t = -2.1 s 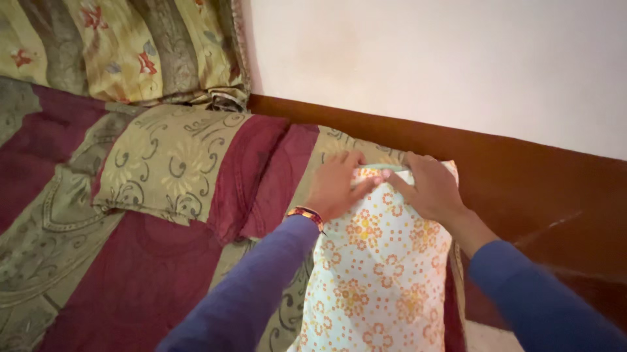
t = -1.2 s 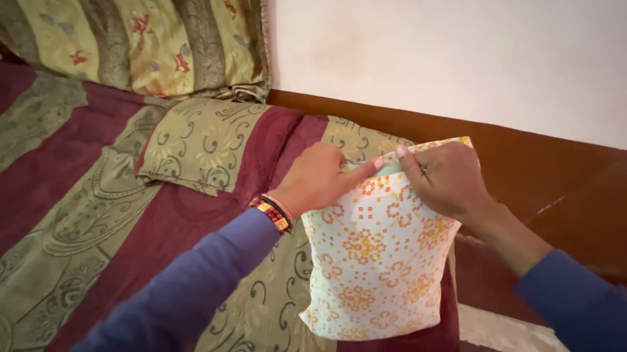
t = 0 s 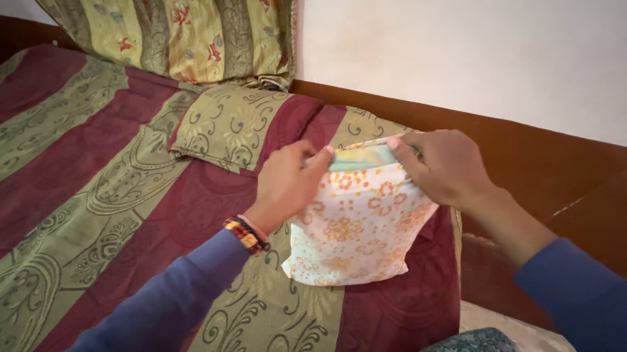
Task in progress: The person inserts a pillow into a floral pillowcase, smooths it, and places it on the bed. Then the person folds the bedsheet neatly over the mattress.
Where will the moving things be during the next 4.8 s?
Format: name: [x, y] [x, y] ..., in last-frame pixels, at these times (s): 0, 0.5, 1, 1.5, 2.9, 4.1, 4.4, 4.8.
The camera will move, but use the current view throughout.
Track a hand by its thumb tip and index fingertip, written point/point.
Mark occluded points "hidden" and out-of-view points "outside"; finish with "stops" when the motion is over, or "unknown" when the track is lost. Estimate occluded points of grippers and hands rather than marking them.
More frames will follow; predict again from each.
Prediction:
white and orange floral pillowcase: [353, 220] [307, 212] [332, 199] [345, 198] [387, 201] [384, 215] [387, 217] [400, 218]
mint green pillow: [361, 158] [304, 153] [319, 151] [350, 145] [405, 156] [430, 162] [420, 166] [428, 171]
left hand: [330, 149]/[316, 160] [283, 120]/[256, 150] [289, 134]/[262, 159] [326, 123]/[304, 137] [391, 139]/[382, 125] [419, 162]/[390, 140] [417, 196]/[396, 145] [352, 217]/[390, 147]
right hand: [394, 143]/[399, 149] [350, 133]/[358, 134] [352, 126]/[360, 132] [376, 158]/[377, 134] [436, 197]/[422, 154] [452, 200]/[433, 137] [426, 209]/[405, 163] [479, 219]/[437, 155]

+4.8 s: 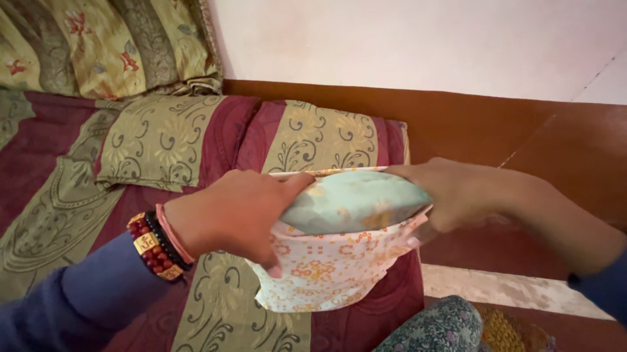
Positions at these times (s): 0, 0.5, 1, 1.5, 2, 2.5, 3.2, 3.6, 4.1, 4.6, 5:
white and orange floral pillowcase: [333, 259] [343, 244] [371, 237] [376, 253] [369, 244] [370, 249] [360, 249] [355, 252] [363, 279] stops
mint green pillow: [355, 201] [360, 189] [397, 182] [392, 209] [376, 186] [379, 199] [364, 194] [363, 192] [368, 233] [350, 234] [350, 232]
left hand: [279, 272]/[312, 180] [284, 257]/[291, 197] [322, 228]/[318, 200] [353, 191]/[332, 192] [318, 184]/[299, 193] [346, 208]/[340, 206] [311, 198]/[303, 190] [314, 192]/[314, 185] [374, 207]/[348, 192] [349, 171]/[350, 174] [361, 154]/[370, 166]
right hand: [410, 247]/[364, 178] [467, 197]/[425, 163] [465, 193]/[466, 164] [396, 192]/[409, 179] [418, 174]/[437, 158] [410, 195]/[429, 196] [391, 182]/[412, 176] [386, 175]/[410, 160] [386, 159]/[394, 155] [378, 193]/[365, 190] [363, 189]/[371, 187]

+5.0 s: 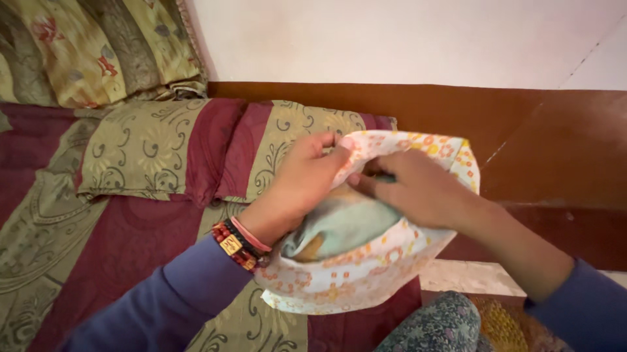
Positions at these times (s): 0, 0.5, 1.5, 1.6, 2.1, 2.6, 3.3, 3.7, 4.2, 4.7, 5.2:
white and orange floral pillowcase: [358, 269] [355, 249] [347, 259] [350, 259] [363, 249] [364, 255] [357, 254] [359, 252] [371, 244] [376, 237] [373, 238]
mint green pillow: [343, 225] [378, 201] [376, 213] [376, 213] [383, 196] [406, 202] [401, 199] [395, 195] [400, 195] [418, 189] [406, 192]
left hand: [351, 146]/[361, 158] [372, 168]/[357, 169] [383, 186]/[360, 169] [384, 184]/[355, 171] [343, 184]/[330, 193] [389, 196]/[418, 179] [404, 203]/[397, 175] [375, 221]/[344, 183] [299, 280]/[327, 198] [309, 234]/[346, 179] [297, 235]/[337, 181]
right hand: [354, 181]/[361, 180] [411, 188]/[401, 185] [412, 234]/[383, 192] [408, 238]/[370, 189] [435, 227]/[424, 182] [430, 219]/[410, 186] [437, 218]/[416, 189] [440, 217]/[424, 182] [456, 215]/[438, 189] [515, 201]/[472, 195] [453, 219]/[463, 198]

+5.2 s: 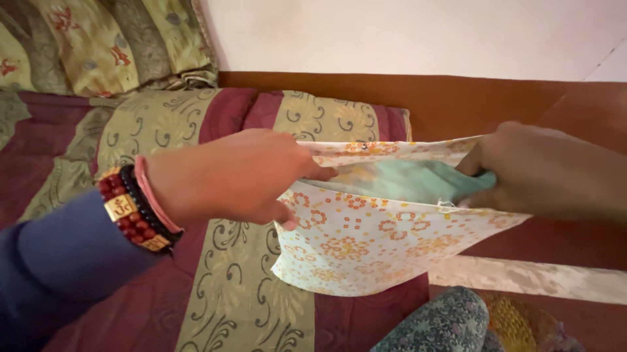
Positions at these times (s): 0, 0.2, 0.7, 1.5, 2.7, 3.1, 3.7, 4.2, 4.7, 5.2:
white and orange floral pillowcase: [372, 230] [369, 225] [368, 217] [355, 204] [367, 197] [361, 206] [356, 213] [355, 224] [353, 232] [345, 237]
mint green pillow: [407, 183] [392, 169] [384, 160] [376, 132] [366, 137] [384, 141] [376, 145] [379, 160] [380, 178] [377, 183]
left hand: [293, 226]/[335, 172] [314, 209]/[326, 165] [311, 205]/[299, 186] [289, 134]/[294, 134] [333, 183]/[311, 165] [338, 171]/[335, 154] [349, 156]/[318, 108] [351, 150]/[329, 152] [366, 154]/[347, 141] [369, 139]/[360, 141]
right hand: [455, 211]/[467, 189] [461, 178]/[461, 171] [472, 204]/[476, 183] [495, 117]/[495, 129] [439, 160]/[465, 142] [462, 136]/[465, 125] [442, 156]/[441, 147] [405, 149]/[407, 137] [402, 171]/[379, 143] [385, 183]/[404, 155]

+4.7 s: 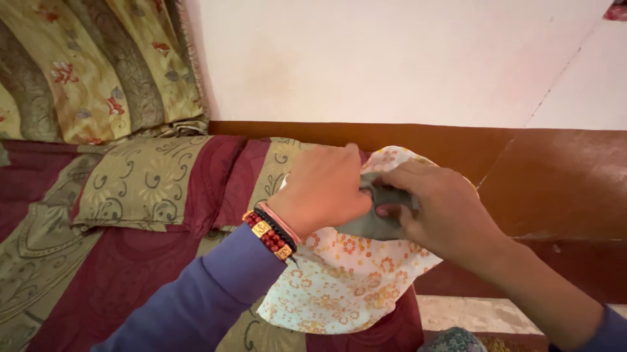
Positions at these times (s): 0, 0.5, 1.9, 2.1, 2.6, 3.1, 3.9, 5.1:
white and orange floral pillowcase: [348, 264] [340, 269] [360, 264] [366, 262] [364, 263] [365, 266] [351, 254] [352, 263]
mint green pillow: [374, 213] [371, 217] [393, 221] [409, 218] [410, 229] [406, 226] [388, 204] [377, 199]
left hand: [362, 190]/[345, 176] [365, 175]/[357, 177] [374, 150]/[377, 145] [407, 166]/[394, 155] [425, 225]/[384, 190] [420, 215]/[379, 190] [334, 172]/[337, 167] [291, 204]/[302, 197]
right hand: [395, 207]/[374, 180] [379, 218]/[397, 193] [398, 212]/[429, 192] [430, 186]/[470, 146] [449, 183]/[447, 177] [442, 168]/[457, 171] [415, 242]/[423, 188] [428, 238]/[420, 199]

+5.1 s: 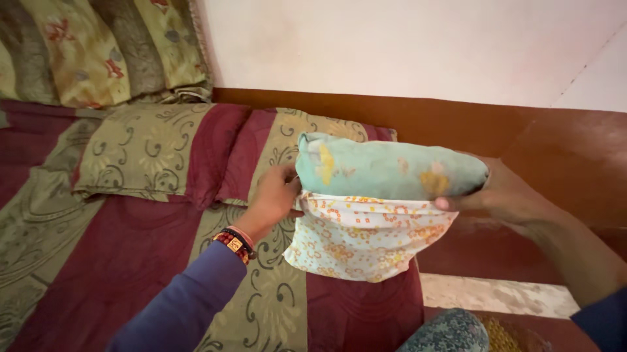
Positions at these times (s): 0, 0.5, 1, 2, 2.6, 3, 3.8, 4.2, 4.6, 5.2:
white and orange floral pillowcase: [362, 235] [363, 241] [367, 237] [368, 248] [360, 193] [369, 204] [373, 224] [368, 229] [368, 221] [380, 208]
mint green pillow: [387, 171] [386, 176] [386, 172] [404, 213] [386, 241] [359, 302] [368, 327] [350, 320] hidden hidden
left hand: [302, 178]/[313, 172] [303, 188]/[317, 186] [308, 186]/[317, 189] [328, 196]/[329, 186] [314, 193]/[329, 193] [338, 172]/[348, 177] [313, 142]/[311, 151] [310, 151]/[310, 158] [305, 154]/[305, 162] [330, 114]/[328, 118]
right hand: [438, 207]/[431, 171] [438, 202]/[433, 168] [437, 173]/[430, 165] [422, 199]/[414, 194] [415, 222]/[407, 206] [404, 173]/[403, 175] [415, 149]/[414, 156] [409, 150]/[409, 157] [400, 139]/[401, 150] [441, 122]/[441, 134]

